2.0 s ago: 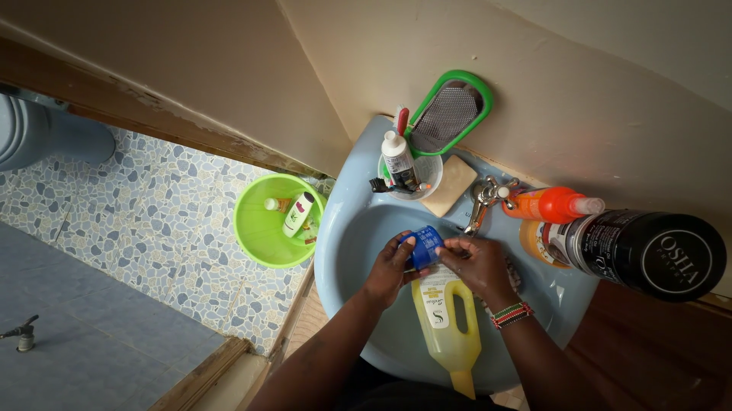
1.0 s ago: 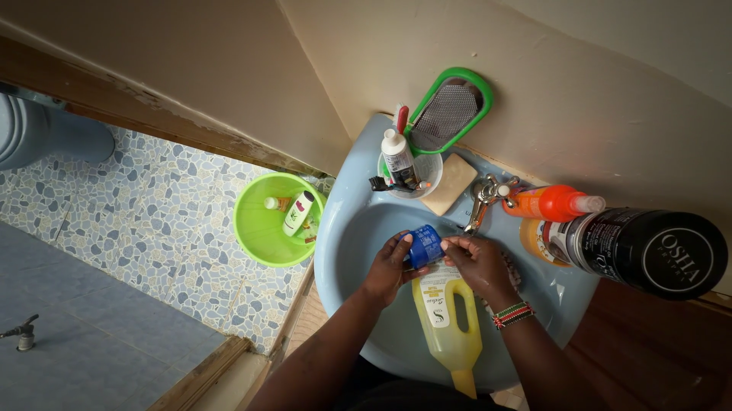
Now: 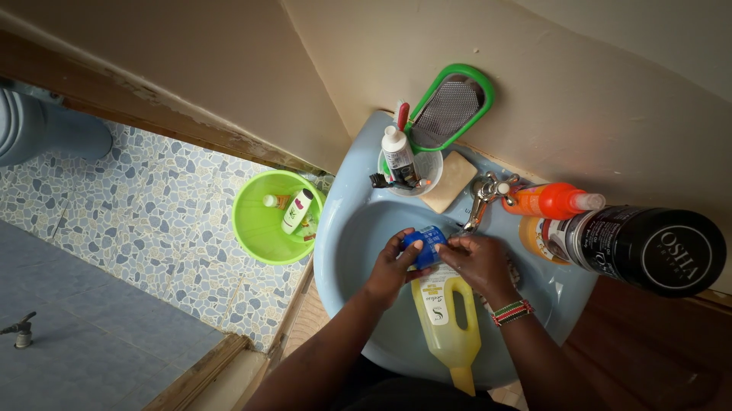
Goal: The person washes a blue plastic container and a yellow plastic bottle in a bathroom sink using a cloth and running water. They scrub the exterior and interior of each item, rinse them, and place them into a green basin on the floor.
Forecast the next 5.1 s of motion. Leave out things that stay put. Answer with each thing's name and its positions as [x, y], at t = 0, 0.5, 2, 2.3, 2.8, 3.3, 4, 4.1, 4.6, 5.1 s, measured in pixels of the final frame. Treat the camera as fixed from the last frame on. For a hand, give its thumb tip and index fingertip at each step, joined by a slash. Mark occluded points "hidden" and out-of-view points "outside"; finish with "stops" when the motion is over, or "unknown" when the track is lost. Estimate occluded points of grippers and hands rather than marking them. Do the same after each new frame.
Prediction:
small blue plastic jar: [422, 248] [423, 247] [434, 252] [428, 255] [436, 263] [407, 272] [393, 293] [397, 291] [387, 295] [382, 296]
round blue lid: [438, 240] [438, 240] [444, 243] [437, 247] [443, 258] [427, 271] [409, 296] [430, 295] [446, 262] [447, 247]
left hand: [417, 244]/[414, 232] [419, 243]/[412, 230] [447, 277]/[430, 237] [448, 276]/[423, 235] [454, 290]/[441, 241] [420, 280]/[406, 249] [393, 264]/[409, 279] [389, 262]/[409, 282] [378, 263]/[404, 288] [371, 265]/[395, 288]
right hand: [440, 252]/[446, 248] [445, 247]/[446, 244] [458, 256]/[453, 233] [454, 235]/[442, 231] [459, 242]/[447, 260] [430, 252]/[424, 263] [421, 318]/[405, 310] [432, 314]/[413, 295] [466, 275]/[449, 240] [442, 239]/[444, 229]

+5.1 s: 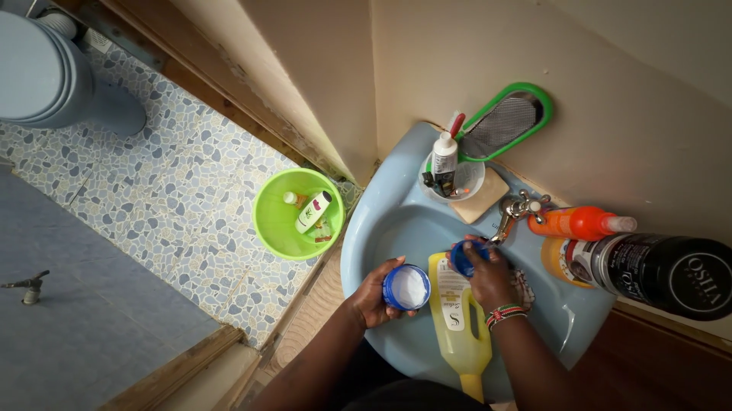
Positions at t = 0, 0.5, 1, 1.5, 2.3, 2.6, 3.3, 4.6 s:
small blue plastic jar: [406, 288] [396, 282] [395, 282] [419, 280] [430, 301] [432, 304] [439, 291] [414, 280]
round blue lid: [465, 257] [470, 249] [463, 255] [469, 265] [425, 241] [425, 241] [425, 241] [480, 267]
left hand: [400, 256]/[418, 283] [393, 253]/[419, 276] [397, 253]/[422, 277] [404, 256]/[443, 278] [428, 277]/[451, 311] [428, 280]/[452, 316] [426, 276]/[436, 269] [416, 290]/[411, 260]
right hand: [464, 248]/[465, 239] [470, 246]/[462, 239] [466, 255]/[465, 239] [470, 261]/[485, 253] [433, 283]/[432, 274] [438, 270]/[436, 268] [472, 248]/[470, 243] [459, 273]/[471, 264]

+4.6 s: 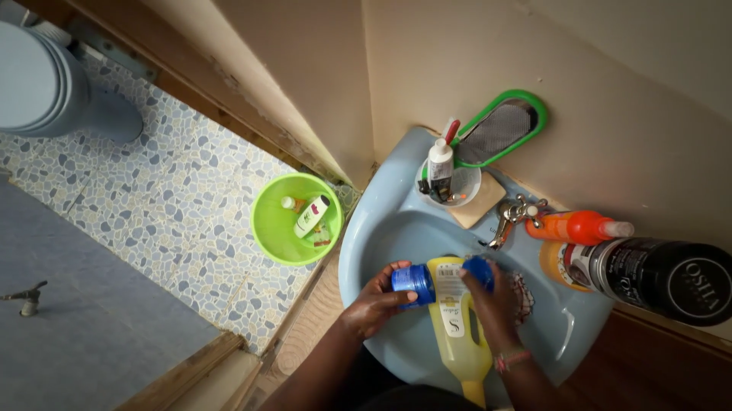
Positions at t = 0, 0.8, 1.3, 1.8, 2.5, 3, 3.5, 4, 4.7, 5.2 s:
small blue plastic jar: [413, 285] [436, 297] [456, 311] [450, 317] [451, 293] [452, 274] [432, 281] [415, 296] [417, 261] [417, 253]
round blue lid: [478, 273] [441, 243] stops
red and white checkered cloth: [519, 296] [519, 296] [494, 276] [482, 274] [472, 295] [474, 310] [503, 302] [510, 293] stops
left hand: [414, 296]/[409, 265] [432, 269]/[432, 278] [459, 280]/[447, 282] [451, 283]/[452, 284] [442, 266]/[447, 272] [464, 304]/[462, 289] [413, 254]/[439, 274] [412, 279]/[410, 282] [407, 246]/[423, 256] [428, 263]/[404, 241]
right hand: [458, 278]/[471, 268] [510, 315]/[526, 301] [486, 307]/[482, 297] [484, 313]/[467, 299] [467, 315]/[455, 287] [481, 311]/[462, 288] [500, 293]/[495, 273] [473, 247]/[470, 244] [439, 279]/[425, 260] [479, 245]/[477, 243]

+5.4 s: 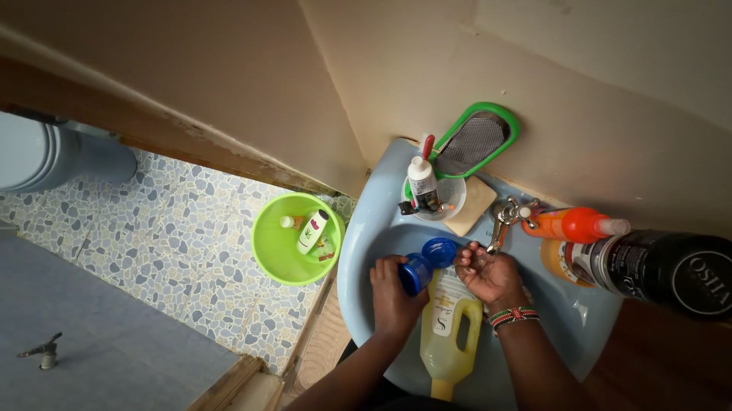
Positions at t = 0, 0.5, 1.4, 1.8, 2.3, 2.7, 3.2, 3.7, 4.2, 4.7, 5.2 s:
small blue plastic jar: [413, 274] [414, 273] [410, 276] [416, 280] [409, 276] [407, 283] [406, 281] [386, 302] [398, 298] [423, 319] [426, 329]
round blue lid: [439, 252] [439, 252] [439, 252] [439, 252] [439, 252] [449, 262] [455, 263] [455, 269] [463, 287] [537, 362] [512, 345]
left hand: [423, 288]/[405, 263] [423, 291]/[410, 257] [393, 261]/[412, 271] [411, 305]/[413, 267] [416, 296]/[407, 261] [422, 300]/[400, 266] [419, 295]/[394, 264] [369, 272]/[407, 283] [381, 273]/[421, 290] [430, 313]/[421, 285] [446, 338]/[428, 302]
right hand: [478, 251]/[475, 250] [471, 257]/[457, 253] [457, 260]/[441, 257] [476, 253]/[472, 251] [439, 271]/[438, 262] [459, 258]/[459, 249] [463, 255]/[459, 248] [465, 266]/[461, 252] [464, 289]/[472, 273] [515, 395]/[525, 335] [491, 358]/[500, 321]

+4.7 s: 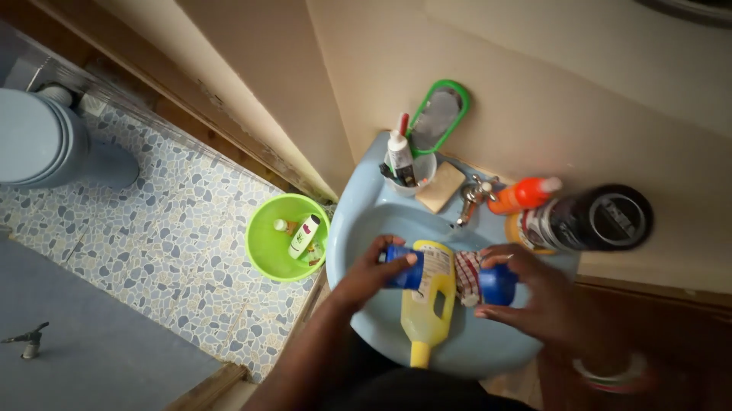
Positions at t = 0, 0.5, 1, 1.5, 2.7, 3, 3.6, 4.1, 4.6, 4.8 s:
small blue plastic jar: [404, 267] [407, 278] [394, 267] [375, 241] [303, 254] [308, 249] [306, 260] [309, 250] [309, 257] [306, 258]
round blue lid: [496, 284] [482, 290] [458, 280] [432, 270] [267, 279] [265, 281] [278, 281] [317, 258] [312, 254] [308, 252]
left hand: [409, 257]/[403, 242] [424, 283]/[409, 256] [404, 276]/[399, 249] [366, 216]/[388, 219] [281, 223]/[322, 228] [282, 220]/[316, 228] [291, 225]/[320, 240] [289, 243]/[295, 229] [296, 228]/[327, 231] [299, 227]/[321, 231]
right hand: [479, 315]/[486, 264] [464, 303]/[470, 267] [439, 295]/[443, 254] [411, 289]/[422, 250] [272, 313]/[264, 245] [266, 311]/[262, 250] [280, 286]/[294, 241] [336, 217]/[329, 262] [299, 254]/[312, 225] [285, 262]/[302, 232]

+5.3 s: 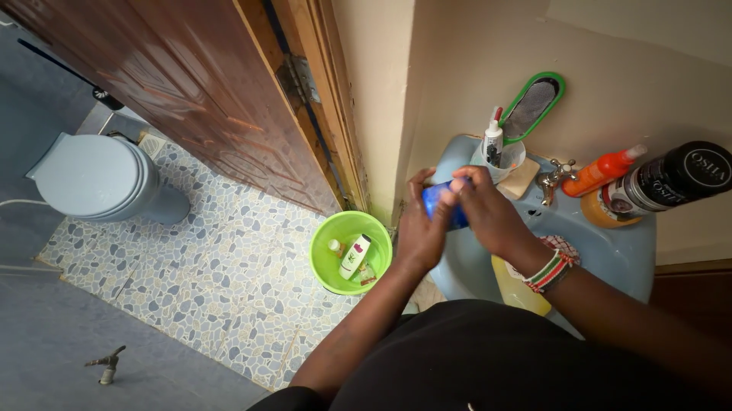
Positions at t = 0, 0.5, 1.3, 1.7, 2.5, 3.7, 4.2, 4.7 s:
small blue plastic jar: [443, 204] [432, 223] [437, 223] [438, 219] [383, 266] [331, 248] stops
round blue lid: [455, 205] [441, 221] [451, 219] [450, 213] [388, 262] [331, 245] stops
red and white checkered cloth: [559, 248] [559, 248] [559, 248] [559, 248] [559, 248] [559, 248] [528, 237] [547, 243]
yellow plastic bottle with handle: [519, 285] [519, 285] [519, 285] [519, 285] [519, 285] [519, 285] [519, 285] [511, 264]
left hand: [449, 193]/[430, 173] [419, 198]/[432, 200] [421, 196]/[438, 205] [416, 196]/[434, 202] [378, 242]/[380, 245] [407, 226]/[410, 223] [473, 231]/[473, 235] [522, 278]/[480, 256]
right hand: [458, 190]/[454, 180] [429, 235]/[437, 202] [450, 230]/[452, 182] [444, 206]/[449, 187] [393, 241]/[392, 219] [448, 225]/[441, 224] [535, 249]/[534, 240] [558, 253]/[552, 247]

